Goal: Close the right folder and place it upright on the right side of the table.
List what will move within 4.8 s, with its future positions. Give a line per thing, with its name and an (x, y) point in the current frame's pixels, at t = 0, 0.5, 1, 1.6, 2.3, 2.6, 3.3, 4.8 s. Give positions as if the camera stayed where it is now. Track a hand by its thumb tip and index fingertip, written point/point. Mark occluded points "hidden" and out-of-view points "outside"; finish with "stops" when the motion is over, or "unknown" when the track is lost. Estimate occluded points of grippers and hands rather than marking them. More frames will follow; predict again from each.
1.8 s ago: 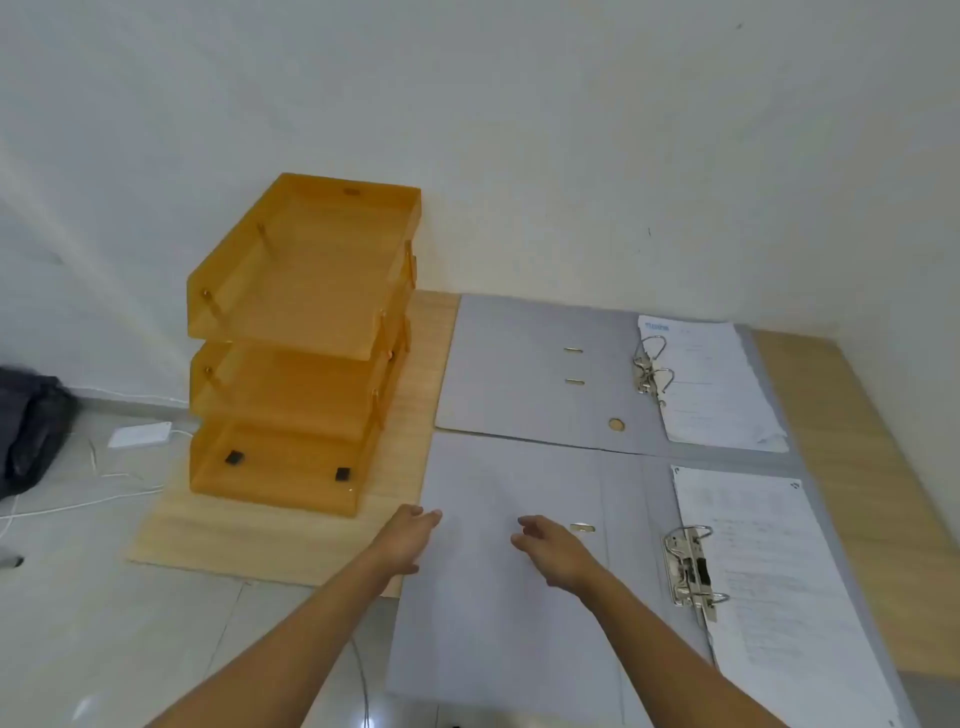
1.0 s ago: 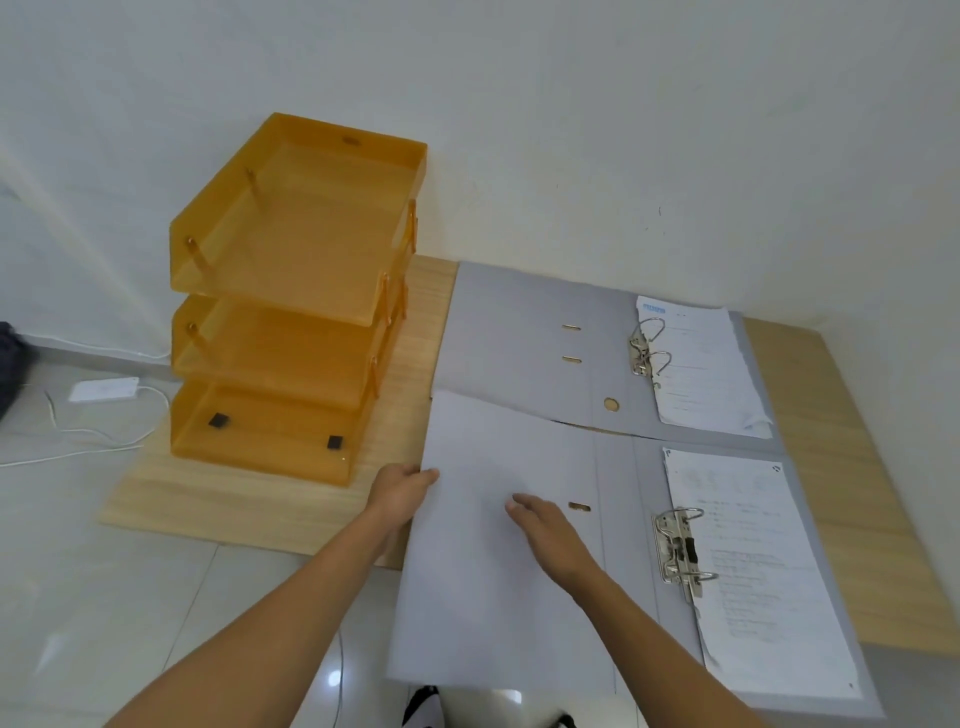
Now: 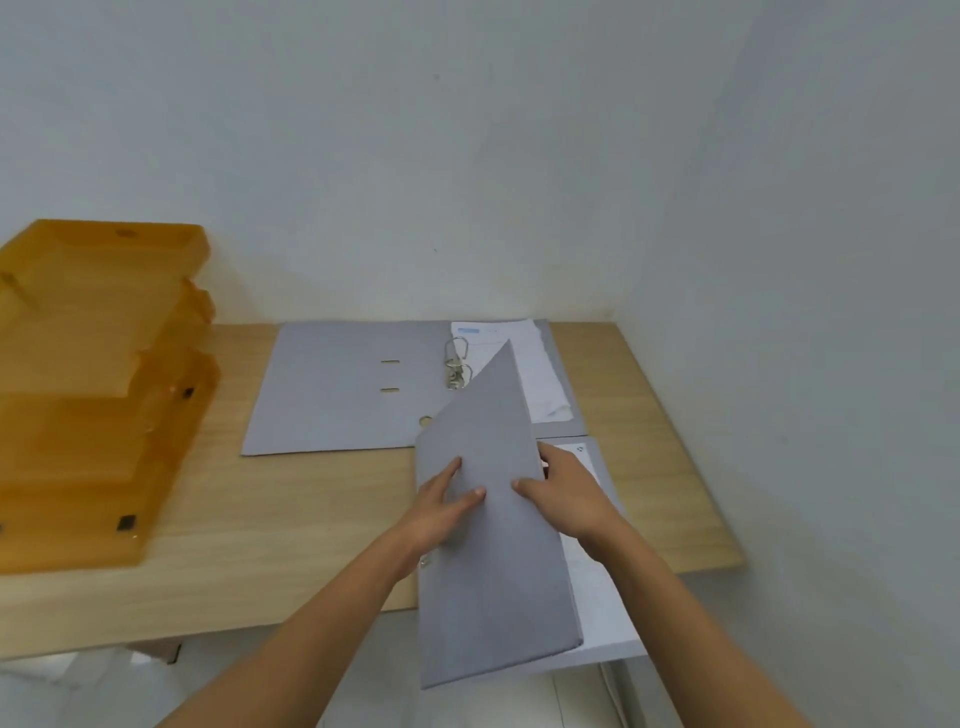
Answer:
grey lever-arch folder: (510, 533) (542, 533) (534, 538) (534, 545) (583, 510) (623, 452) (652, 375) (640, 330)
left hand: (483, 480)/(457, 452) (513, 545)/(445, 526) (515, 559)/(464, 553) (519, 577)/(473, 563) (612, 470)/(621, 487) (667, 459)/(670, 438) (664, 401)/(646, 337) (663, 362)/(651, 304)
right hand: (519, 481)/(506, 454) (603, 513)/(629, 485) (588, 566)/(613, 515) (572, 565)/(579, 533) (623, 456)/(613, 456) (651, 408)/(662, 386) (671, 396)/(681, 365) (685, 356)/(689, 347)

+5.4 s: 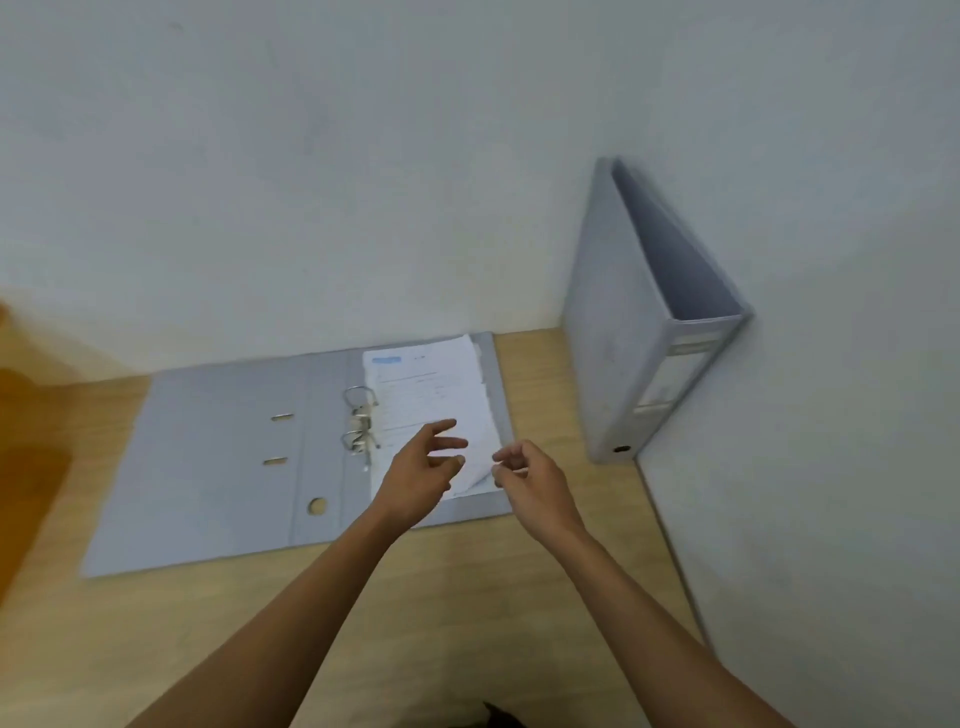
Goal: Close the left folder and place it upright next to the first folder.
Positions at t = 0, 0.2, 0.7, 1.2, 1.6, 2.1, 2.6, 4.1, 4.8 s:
grey lever-arch folder: (312, 447) (312, 447) (312, 447) (322, 444) (292, 434) (370, 424) (429, 423) (462, 415) (519, 366)
left hand: (459, 456)/(455, 421) (342, 496)/(338, 475) (102, 553)/(72, 554) (80, 513)/(85, 525) (26, 479)/(64, 473) (269, 422)/(291, 395) (375, 478)/(349, 441) (422, 407)/(459, 422) (526, 490)/(507, 395)
right hand: (499, 468)/(494, 462) (402, 499)/(401, 500) (254, 532)/(268, 508) (239, 518)/(258, 506) (142, 482)/(157, 475) (223, 408)/(257, 374) (468, 462)/(484, 397) (457, 413)/(481, 407) (507, 421)/(548, 355)

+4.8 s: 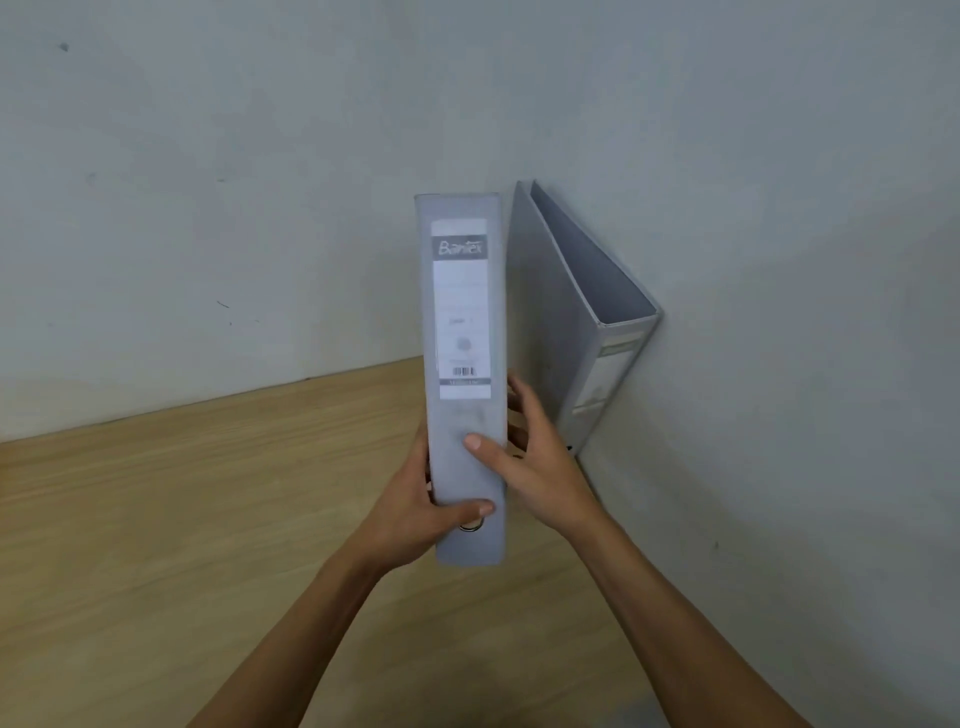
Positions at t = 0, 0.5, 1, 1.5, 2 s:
grey lever-arch folder: (463, 383) (496, 389) (522, 350) (530, 341) (525, 343)
left hand: (488, 504)/(458, 412) (508, 486)/(475, 416) (525, 437)/(484, 358) (538, 426)/(494, 353) (498, 441)/(486, 363)
right hand: (465, 437)/(495, 369) (507, 470)/(520, 407) (536, 425)/(551, 410) (542, 419)/(539, 426) (539, 425)/(536, 426)

